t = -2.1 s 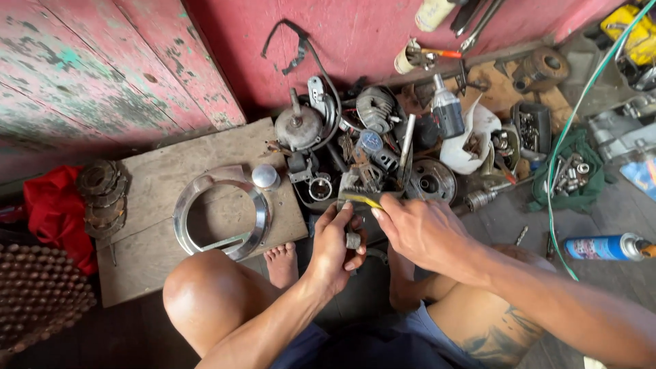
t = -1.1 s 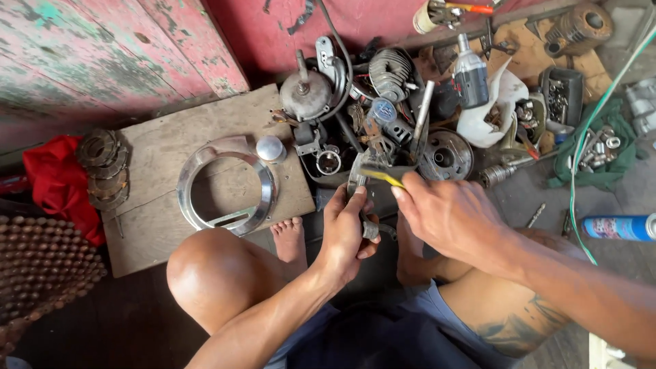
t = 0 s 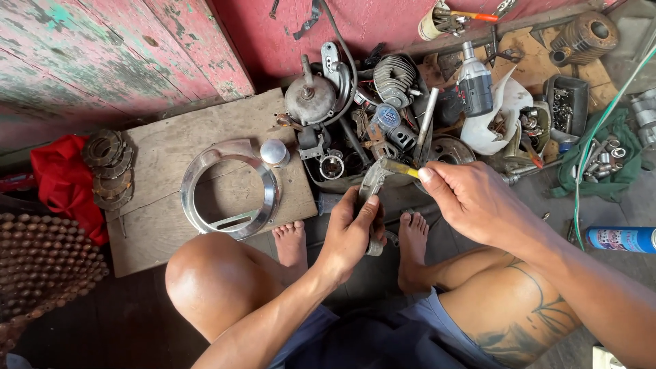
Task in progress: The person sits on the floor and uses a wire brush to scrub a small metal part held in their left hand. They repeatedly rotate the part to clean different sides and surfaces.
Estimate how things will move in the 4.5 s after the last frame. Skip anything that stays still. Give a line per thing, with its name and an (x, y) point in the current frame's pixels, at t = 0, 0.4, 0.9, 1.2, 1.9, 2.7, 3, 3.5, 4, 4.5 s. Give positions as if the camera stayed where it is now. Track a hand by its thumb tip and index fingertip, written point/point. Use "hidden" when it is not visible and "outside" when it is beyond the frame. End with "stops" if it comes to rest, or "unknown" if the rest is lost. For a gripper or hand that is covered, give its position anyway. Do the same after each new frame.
yellow-handled wire brush: (408, 170) (408, 179) (407, 177) (410, 177) (412, 170) (415, 166) (421, 169) (421, 161) (432, 159) (462, 128)
curved metal brake shoe: (370, 201) (369, 206) (370, 206) (370, 206) (369, 201) (366, 203) (354, 195) (357, 196) (338, 175) (385, 183)
left hand: (373, 195)/(385, 205) (375, 198)/(383, 204) (377, 198)/(385, 202) (375, 197)/(383, 199) (371, 193)/(386, 196) (371, 193)/(383, 195) (360, 185)/(365, 196) (360, 185)/(371, 194) (342, 167)/(350, 163) (397, 175)/(390, 175)
right hand: (428, 166)/(450, 200) (420, 179)/(455, 204) (419, 180)/(454, 212) (418, 179)/(457, 209) (424, 171)/(459, 197) (433, 166)/(457, 200) (431, 172)/(468, 207) (437, 160)/(464, 203) (444, 158)/(472, 195) (475, 141)/(468, 167)

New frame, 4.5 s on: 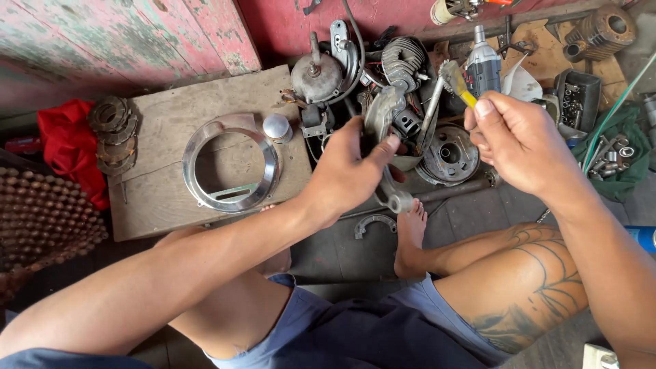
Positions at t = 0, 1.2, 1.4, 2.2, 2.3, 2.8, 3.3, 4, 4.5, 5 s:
yellow-handled wire brush: (465, 94) (422, 135) (418, 128) (417, 140) (411, 152) (413, 155) (411, 157) (420, 147) (416, 151) (421, 138)
curved metal brake shoe: (384, 146) (360, 192) (354, 180) (360, 174) (360, 175) (368, 175) stops
left hand: (396, 137)/(389, 139) (378, 175)/(376, 181) (375, 165)/(366, 174) (381, 160)/(379, 162) (380, 160)/(378, 161) (383, 161)/(384, 153) (380, 156)/(383, 141) (383, 153)/(381, 145) stops
right hand: (478, 107)/(469, 136) (417, 136)/(461, 169) (421, 126)/(470, 152) (416, 139)/(453, 168) (407, 153)/(451, 171) (414, 157)/(448, 177) (410, 159)/(451, 172) (414, 147)/(454, 170) (413, 152)/(453, 165) (420, 139)/(459, 160)

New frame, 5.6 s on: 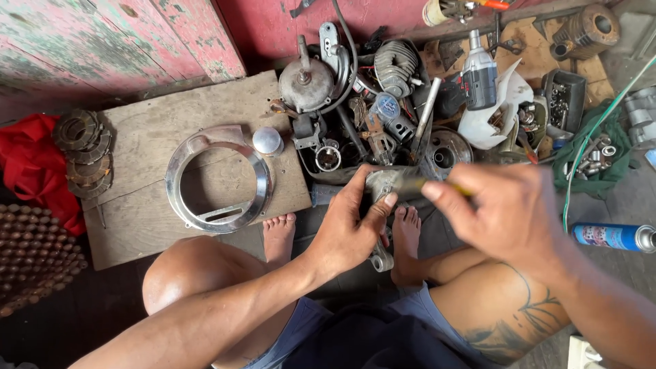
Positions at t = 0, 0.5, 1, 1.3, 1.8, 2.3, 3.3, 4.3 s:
yellow-handled wire brush: (428, 186) (433, 184) (423, 196) (471, 147) (451, 189) (447, 162) (417, 173) (412, 170)
curved metal brake shoe: (379, 213) (381, 215) (382, 215) (393, 205) (389, 200) (391, 202) (379, 196) (373, 193)
left hand: (394, 196)/(396, 188) (397, 199)/(398, 189) (396, 201)/(398, 195) (392, 209)/(402, 186) (379, 215)/(371, 196) (406, 219)/(401, 199) (389, 208)/(375, 188) (384, 203)/(371, 185)
right hand: (429, 189)/(470, 207) (432, 190)/(468, 210) (419, 200)/(463, 214) (477, 142)/(516, 181) (425, 205)/(426, 177) (464, 167)/(455, 187) (431, 183)/(450, 204) (425, 178)/(447, 198)

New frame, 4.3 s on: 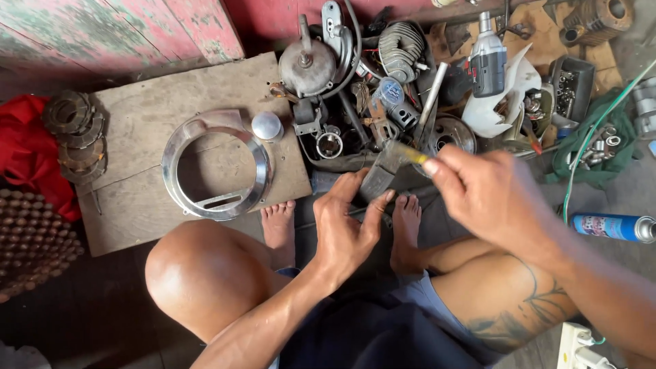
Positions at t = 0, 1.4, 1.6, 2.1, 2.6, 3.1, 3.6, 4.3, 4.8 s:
yellow-handled wire brush: (417, 157) (400, 165) (409, 167) (415, 169) (410, 164) (405, 163) stops
curved metal brake shoe: (377, 180) (391, 188) (377, 180) (376, 178) (378, 178) (378, 179) (380, 177) (388, 181) (378, 180)
left hand: (388, 191)/(375, 173) (400, 198)/(389, 176) (387, 188)/(375, 169) (386, 186)/(375, 175) (388, 185)/(379, 171) (391, 185)/(383, 181) (392, 185)/(384, 177) (401, 190)/(388, 184) (391, 186)/(382, 176)
right hand: (431, 165)/(453, 186) (415, 174)/(435, 187) (424, 178)/(447, 193) (431, 179)/(452, 195) (427, 180)/(451, 192) (420, 178)/(444, 190) (418, 176)/(443, 187) (417, 173)/(440, 184) (420, 178)/(440, 187)

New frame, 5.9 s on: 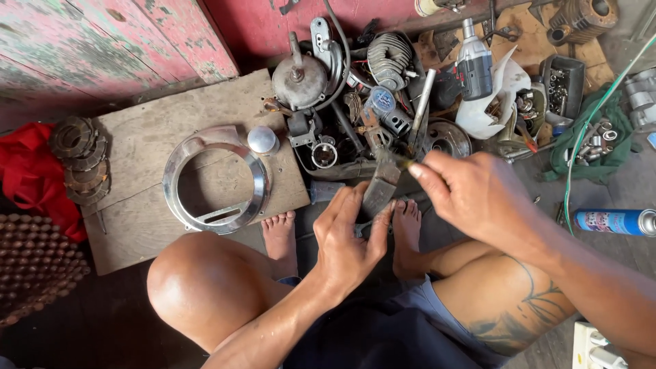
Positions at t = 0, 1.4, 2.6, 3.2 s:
yellow-handled wire brush: (406, 163) (402, 173) (397, 184) (400, 180)
curved metal brake shoe: (377, 195) (357, 180) stops
left hand: (387, 203)/(375, 184) (370, 192)/(354, 171) stops
right hand: (417, 170)/(440, 186) (426, 190)/(434, 201) (422, 201)/(435, 200) (428, 192)/(436, 197)

